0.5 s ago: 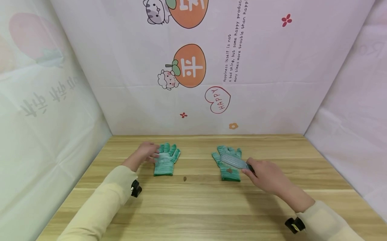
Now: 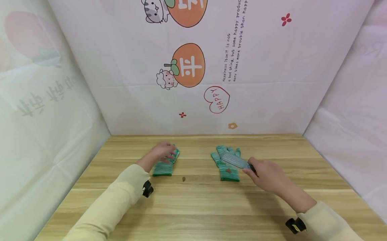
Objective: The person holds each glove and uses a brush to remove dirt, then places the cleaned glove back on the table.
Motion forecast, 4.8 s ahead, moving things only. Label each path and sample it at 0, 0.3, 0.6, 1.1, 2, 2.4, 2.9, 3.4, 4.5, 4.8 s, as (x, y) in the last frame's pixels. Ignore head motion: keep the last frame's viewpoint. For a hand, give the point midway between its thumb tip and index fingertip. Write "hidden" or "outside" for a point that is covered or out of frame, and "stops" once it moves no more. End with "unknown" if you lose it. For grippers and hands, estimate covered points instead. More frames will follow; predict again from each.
gray-blue scrub brush: (240, 163) (242, 162) (245, 162) (250, 163) (254, 162) (256, 163) (260, 164) (259, 164) (258, 164) (256, 163)
left hand: (180, 148) (193, 150) (201, 152) (214, 157) (221, 161) (223, 163) (226, 167) (225, 166) (221, 157) (220, 157)
right hand: (251, 171) (253, 170) (255, 171) (261, 171) (265, 171) (267, 172) (271, 173) (270, 173) stops

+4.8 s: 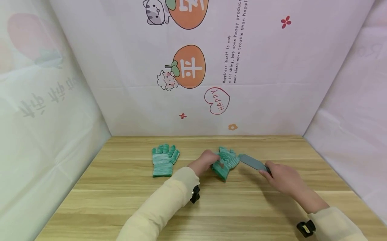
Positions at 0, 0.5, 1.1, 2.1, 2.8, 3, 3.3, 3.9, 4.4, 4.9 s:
green knit glove: (226, 163) (221, 162) (216, 160) (203, 157) (202, 158) stops
gray-blue scrub brush: (256, 164) (254, 163) (251, 161) (239, 154) (222, 152) (218, 153) (213, 156) (214, 159) (218, 162) (217, 160)
left hand: (220, 159) (221, 159) (219, 156) (206, 152) (201, 151) (201, 151) (202, 152) (197, 152) (194, 152) (195, 154)
right hand: (268, 173) (265, 171) (262, 170) (250, 163) (233, 161) (229, 161) (224, 164) (225, 167) stops

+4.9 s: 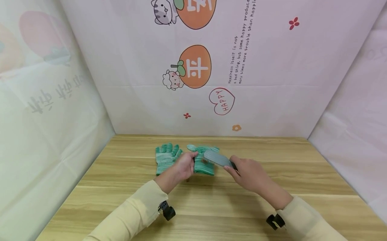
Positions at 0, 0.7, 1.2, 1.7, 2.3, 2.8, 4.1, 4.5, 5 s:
gray-blue scrub brush: (221, 160) (217, 161) (222, 162) (213, 161) (218, 162) (219, 161) (221, 161) (223, 161) (215, 162)
left hand: (199, 154) (200, 154) (198, 154) (204, 153) (200, 155) (200, 156) (205, 158) stops

